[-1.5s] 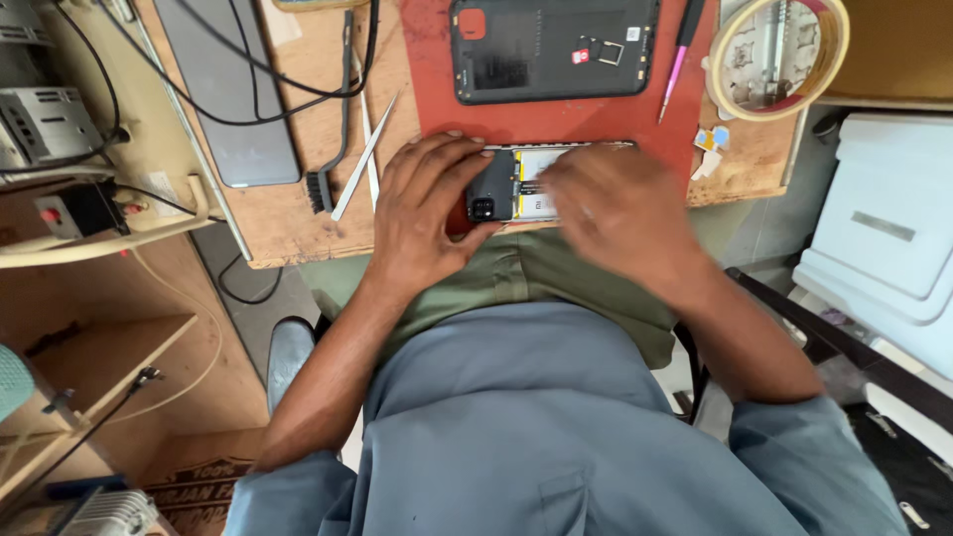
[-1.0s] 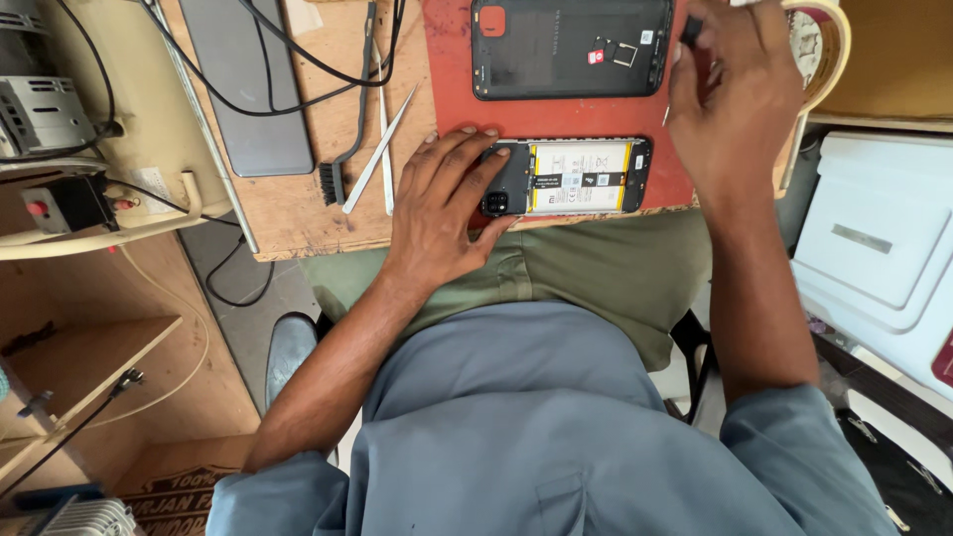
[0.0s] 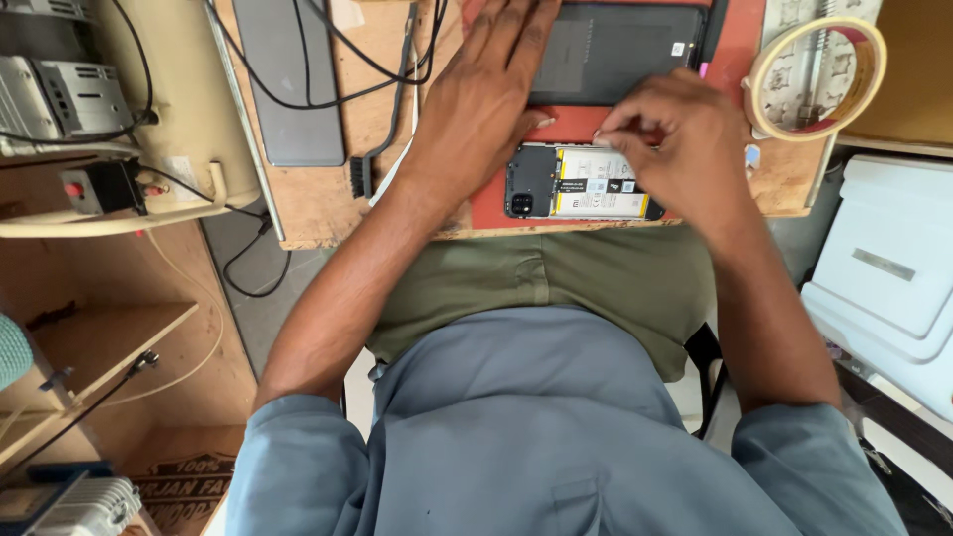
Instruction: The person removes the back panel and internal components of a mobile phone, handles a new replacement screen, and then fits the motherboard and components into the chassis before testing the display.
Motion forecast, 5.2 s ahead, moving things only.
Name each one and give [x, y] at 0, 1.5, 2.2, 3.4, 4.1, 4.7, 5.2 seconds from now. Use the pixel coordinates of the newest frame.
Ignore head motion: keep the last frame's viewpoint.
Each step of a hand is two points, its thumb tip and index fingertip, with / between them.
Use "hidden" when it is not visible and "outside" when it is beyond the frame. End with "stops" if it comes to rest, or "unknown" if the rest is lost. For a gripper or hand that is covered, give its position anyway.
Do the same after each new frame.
black smartphone: [584, 183] [584, 183] [564, 190] [539, 162] [542, 164] [551, 166] [568, 166]
black phone back cover: [608, 54] [684, 115] [686, 100] [545, 158] [548, 160] [551, 163] [568, 164]
SIM tray with red SIM card: [602, 140] hidden [645, 104] stops
left hand: [551, 120]/outside [545, 198]/[539, 93] [513, 224]/[476, 129] [497, 164]/[476, 77] [491, 164]/[479, 79] [497, 147]/[490, 114] [528, 174]/[530, 150]
right hand: [609, 137]/[613, 126] [793, 206]/[708, 124] [697, 202]/[693, 103] [577, 239]/[555, 174] [583, 241]/[559, 177] [621, 204]/[601, 162] [646, 200]/[607, 155]

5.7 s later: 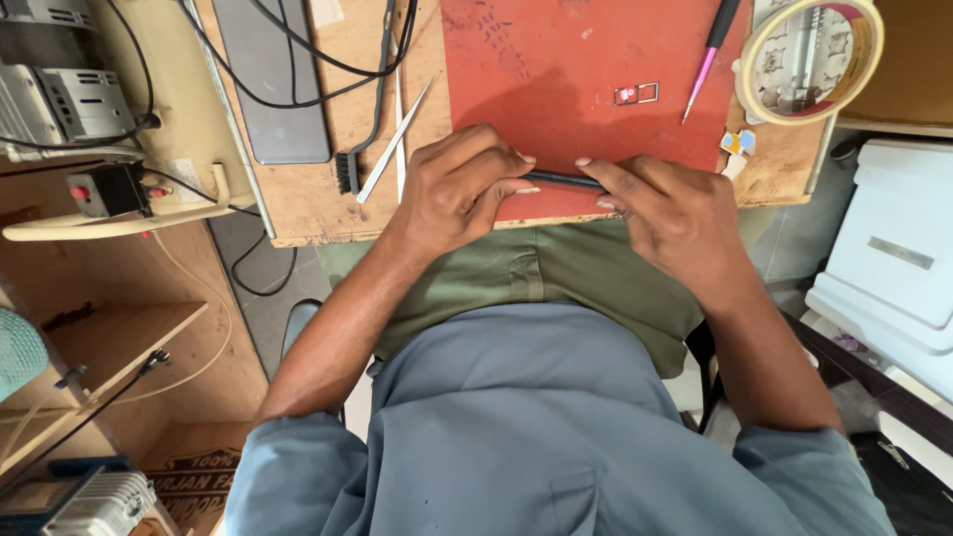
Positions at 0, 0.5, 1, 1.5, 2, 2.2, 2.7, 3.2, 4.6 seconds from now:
black smartphone: [554, 179] [606, 187] [632, 182] [605, 191] [588, 187] [578, 183] [581, 180] [563, 193] [500, 168]
black phone back cover: [554, 177] [603, 186] [626, 177] [596, 176] [582, 183] [572, 180] [575, 179] hidden hidden
left hand: [529, 176]/[522, 165] [551, 199]/[563, 166] [584, 181]/[603, 152] [580, 185]/[573, 160] [547, 183]/[559, 169] [516, 178]/[528, 170] [507, 195]/[507, 169] [535, 196]/[525, 181] [647, 111]/[652, 121]
right hand: [618, 200]/[592, 164] [679, 201]/[663, 177] [668, 191]/[691, 161] [646, 209]/[680, 181] [635, 206]/[645, 178] [659, 192]/[650, 169] [654, 191]/[646, 167] [685, 140]/[691, 112] [676, 108]/[689, 87]

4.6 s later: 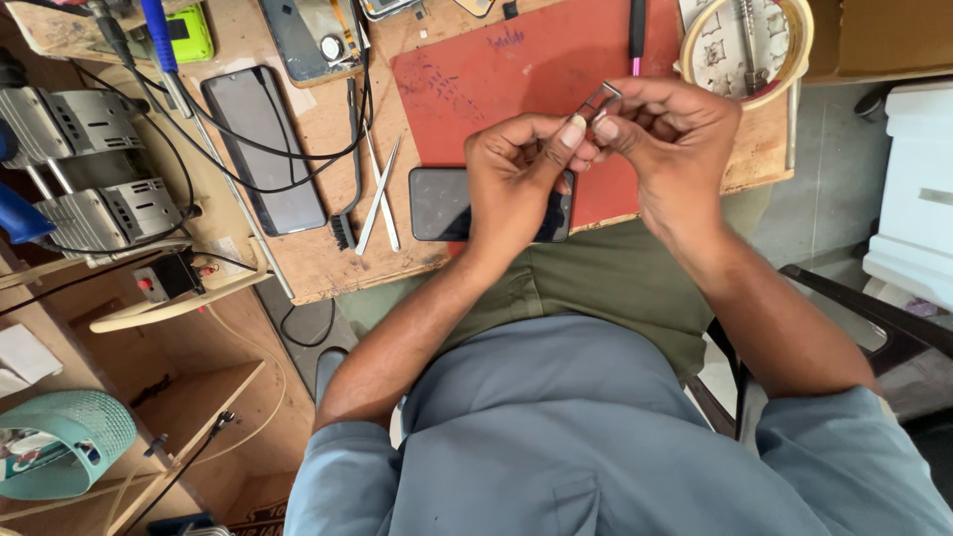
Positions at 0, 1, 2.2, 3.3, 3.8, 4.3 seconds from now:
black smartphone: [454, 204] [454, 204] [513, 209] [520, 169] stops
SIM tray with red SIM card: [594, 107] [600, 118] [555, 171] hidden hidden hidden
left hand: [573, 126]/[585, 133] [570, 136]/[591, 135] [507, 227]/[489, 186] [521, 196]/[501, 145] [503, 176]/[498, 140] [499, 174]/[498, 148]
right hand: [605, 117]/[612, 96] [590, 132]/[600, 120] [557, 170]/[563, 156] unknown

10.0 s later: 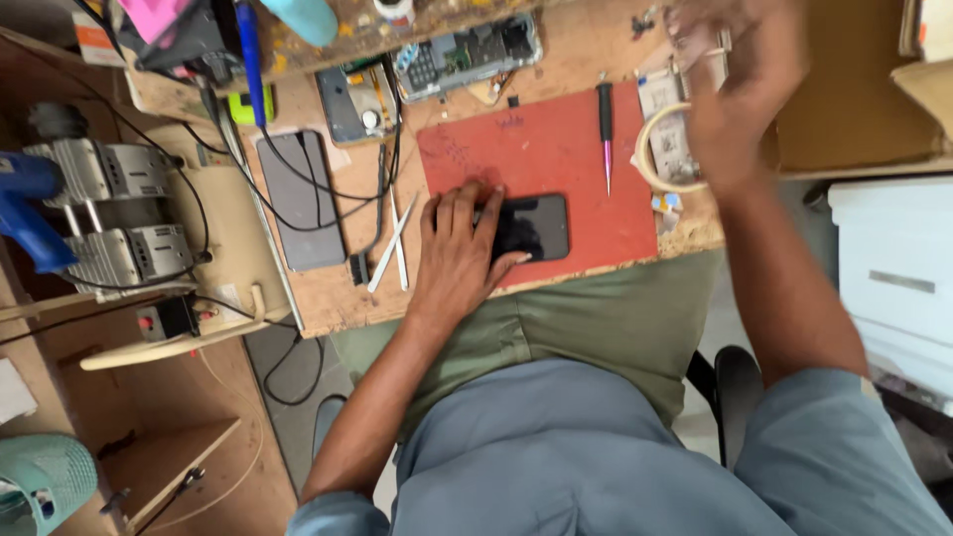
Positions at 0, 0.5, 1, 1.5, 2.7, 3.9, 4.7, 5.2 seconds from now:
black smartphone: [518, 228] [514, 232] [512, 231] [501, 194] [502, 202] stops
left hand: [523, 254]/[494, 190] [523, 232]/[505, 204] [510, 210]/[490, 172] [510, 175]/[488, 128] [511, 186]/[488, 142] stops
right hand: [672, 86]/[669, 69] [603, 231]/[561, 207] [556, 232]/[498, 241] [546, 193]/[498, 194] [553, 200]/[504, 199] stops

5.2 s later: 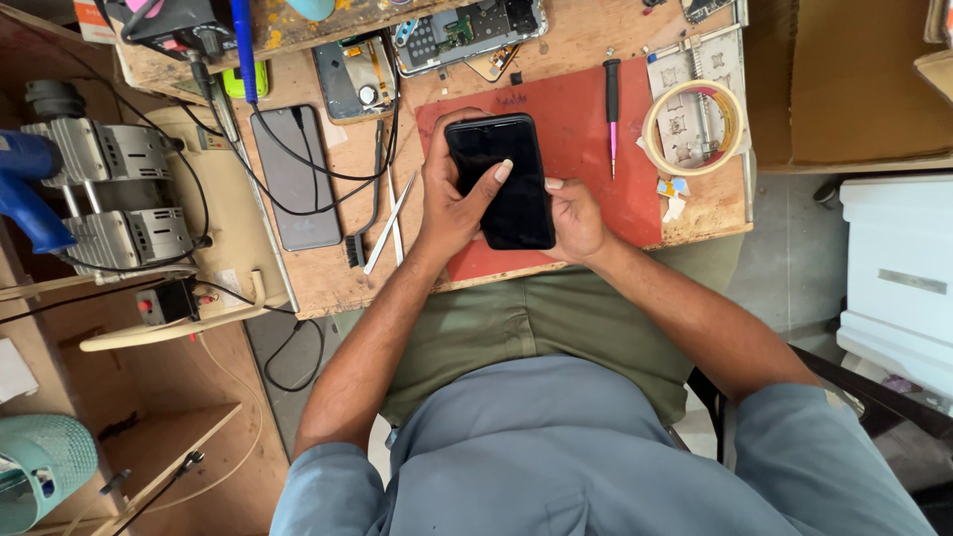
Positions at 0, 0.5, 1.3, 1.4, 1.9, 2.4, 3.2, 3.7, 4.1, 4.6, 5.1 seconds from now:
black smartphone: [502, 182] [505, 181] [504, 182] [502, 182] [504, 181] [503, 181] [494, 180] [517, 203] [524, 213] stops
left hand: [511, 165]/[486, 119] [512, 165]/[487, 120] [511, 165]/[486, 122] [512, 165]/[486, 121] [511, 166]/[486, 121] [512, 165]/[486, 120] [494, 164]/[466, 122] [472, 227]/[460, 184] [493, 259]/[476, 190] stops
right hand: [554, 181]/[503, 183] [555, 181]/[503, 182] [553, 182]/[503, 184] [554, 182]/[504, 183] [554, 181]/[505, 184] [554, 181]/[505, 183] [517, 220]/[486, 193] [565, 195]/[553, 161] [583, 201]/[600, 168] [587, 198]/[600, 183] [571, 240]/[598, 176]

